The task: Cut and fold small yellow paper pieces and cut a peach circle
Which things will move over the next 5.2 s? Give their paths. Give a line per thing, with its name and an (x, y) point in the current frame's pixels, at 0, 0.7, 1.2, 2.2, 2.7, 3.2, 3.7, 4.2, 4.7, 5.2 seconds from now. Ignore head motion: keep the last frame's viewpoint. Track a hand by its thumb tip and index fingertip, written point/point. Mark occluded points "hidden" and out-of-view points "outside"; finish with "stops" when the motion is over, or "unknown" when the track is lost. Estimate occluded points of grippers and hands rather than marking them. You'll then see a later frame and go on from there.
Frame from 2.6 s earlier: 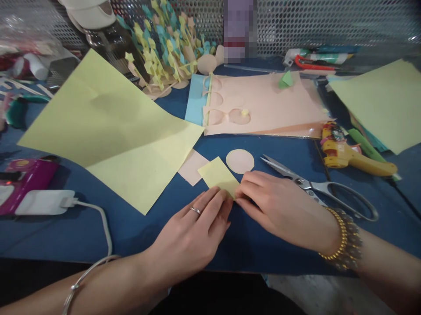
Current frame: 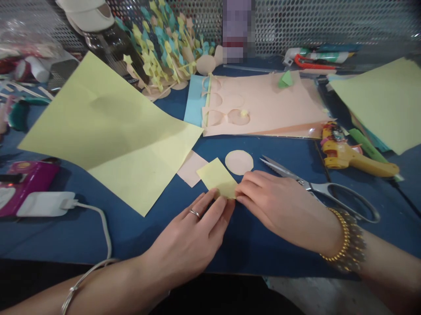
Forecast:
small yellow paper strip: (219, 179) (219, 179) (217, 182) (225, 197) (224, 197) (227, 196) (223, 192) (220, 191) stops
left hand: (219, 226)/(232, 205) (218, 228)/(223, 210) (223, 215)/(225, 202) (223, 211)/(223, 206) (224, 210)/(225, 208) (225, 211)/(227, 210) (220, 210)/(229, 209) (229, 234)/(224, 208) (226, 230)/(223, 209) (215, 214)/(221, 211)
right hand: (245, 197)/(244, 202) (240, 196)/(240, 199) (239, 199)/(240, 200) (243, 221)/(236, 214) (243, 227)/(232, 214) (254, 240)/(231, 219) (243, 232)/(228, 216) (243, 213)/(236, 214) (239, 203)/(238, 214) (238, 207)/(239, 217)

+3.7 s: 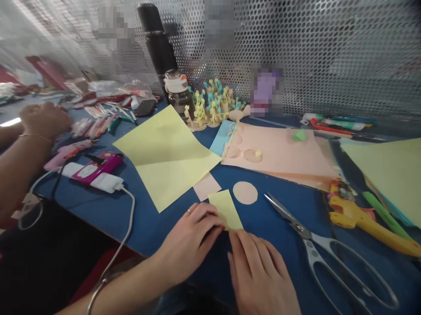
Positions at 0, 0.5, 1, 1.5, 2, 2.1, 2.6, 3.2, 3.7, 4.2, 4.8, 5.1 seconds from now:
left hand: (219, 226)/(227, 229) (221, 255)/(223, 227) (220, 250)/(222, 227) (214, 230)/(220, 230) (213, 232)/(220, 230) (213, 232)/(221, 230) (213, 238)/(226, 228) (211, 241)/(225, 230) (211, 240)/(223, 230) (209, 244)/(224, 227) stops
right hand: (235, 256)/(225, 237) (238, 233)/(233, 237) (237, 224)/(234, 236) (236, 230)/(234, 239) (235, 230)/(235, 239) (236, 231)/(235, 240) (237, 230)/(234, 237) (235, 225)/(235, 233) (241, 230)/(239, 239) (241, 230)/(237, 233) stops

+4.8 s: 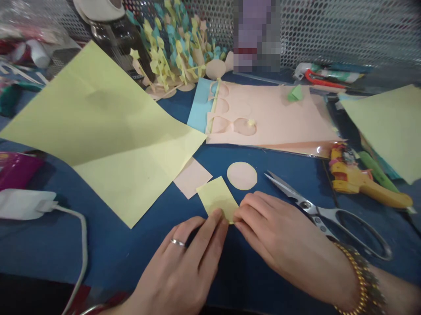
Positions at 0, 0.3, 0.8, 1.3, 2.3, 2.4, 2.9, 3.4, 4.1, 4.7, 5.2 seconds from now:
small yellow paper strip: (218, 200) (218, 200) (218, 200) (218, 199) (218, 198) (217, 198) (217, 195) (229, 138) (226, 146) stops
left hand: (210, 251)/(226, 226) (211, 252)/(228, 227) (215, 246)/(228, 223) (215, 226)/(226, 219) (207, 241)/(226, 219) (207, 240)/(225, 218) (213, 227)/(218, 225) (227, 147)/(224, 149) (223, 160)/(226, 165) (217, 173)/(228, 165) (218, 174)/(230, 164)
right hand: (245, 224)/(240, 229) (243, 224)/(238, 229) (240, 222)/(239, 229) (240, 223)/(239, 229) (241, 223)/(236, 226) (242, 224)/(237, 227) (243, 218)/(239, 227) (245, 147)/(245, 150) (239, 165)/(240, 166) stops

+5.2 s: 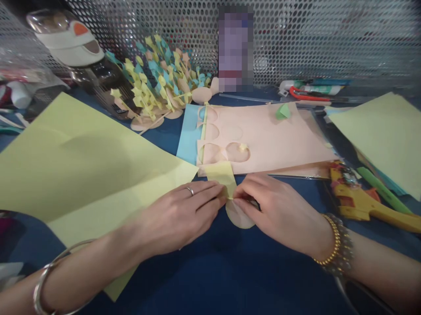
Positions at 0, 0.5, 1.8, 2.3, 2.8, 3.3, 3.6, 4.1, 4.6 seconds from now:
left hand: (216, 215)/(227, 200) (223, 199)/(224, 193) (211, 215)/(229, 200) (216, 215)/(227, 201) (217, 218)/(228, 200) (216, 218)/(227, 199) (216, 216)/(228, 198) (212, 210)/(229, 197) (215, 216)/(230, 199)
right hand: (238, 199)/(239, 204) (242, 196)/(241, 202) (240, 200)/(240, 205) (241, 200)/(242, 208) (241, 201)/(245, 210) (241, 200)/(244, 207) (244, 199)/(244, 206) (246, 198)/(242, 203) (247, 198)/(241, 203)

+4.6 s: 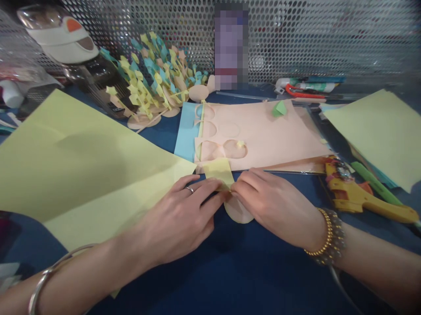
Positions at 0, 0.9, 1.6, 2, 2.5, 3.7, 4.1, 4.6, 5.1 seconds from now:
left hand: (213, 212)/(228, 195) (214, 190)/(220, 190) (208, 206)/(227, 193) (204, 210)/(224, 195) (208, 206)/(225, 192) (213, 202)/(228, 189) (214, 204)/(228, 190) (221, 189)/(219, 186) (214, 188)/(219, 187)
right hand: (245, 194)/(239, 199) (237, 193)/(240, 197) (234, 189)/(238, 193) (234, 188)/(236, 193) (235, 189)/(236, 192) (233, 187)/(237, 190) (235, 187)/(236, 191) stops

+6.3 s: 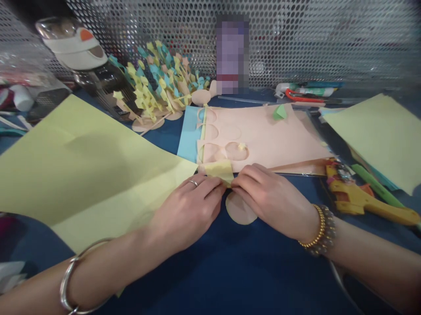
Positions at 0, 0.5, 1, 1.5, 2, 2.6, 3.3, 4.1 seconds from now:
left hand: (222, 199)/(226, 188) (224, 203)/(228, 192) (223, 198)/(228, 190) (222, 188)/(220, 187) (222, 188)/(221, 186) (211, 196)/(224, 188) (220, 195)/(220, 189) (214, 194)/(223, 187)

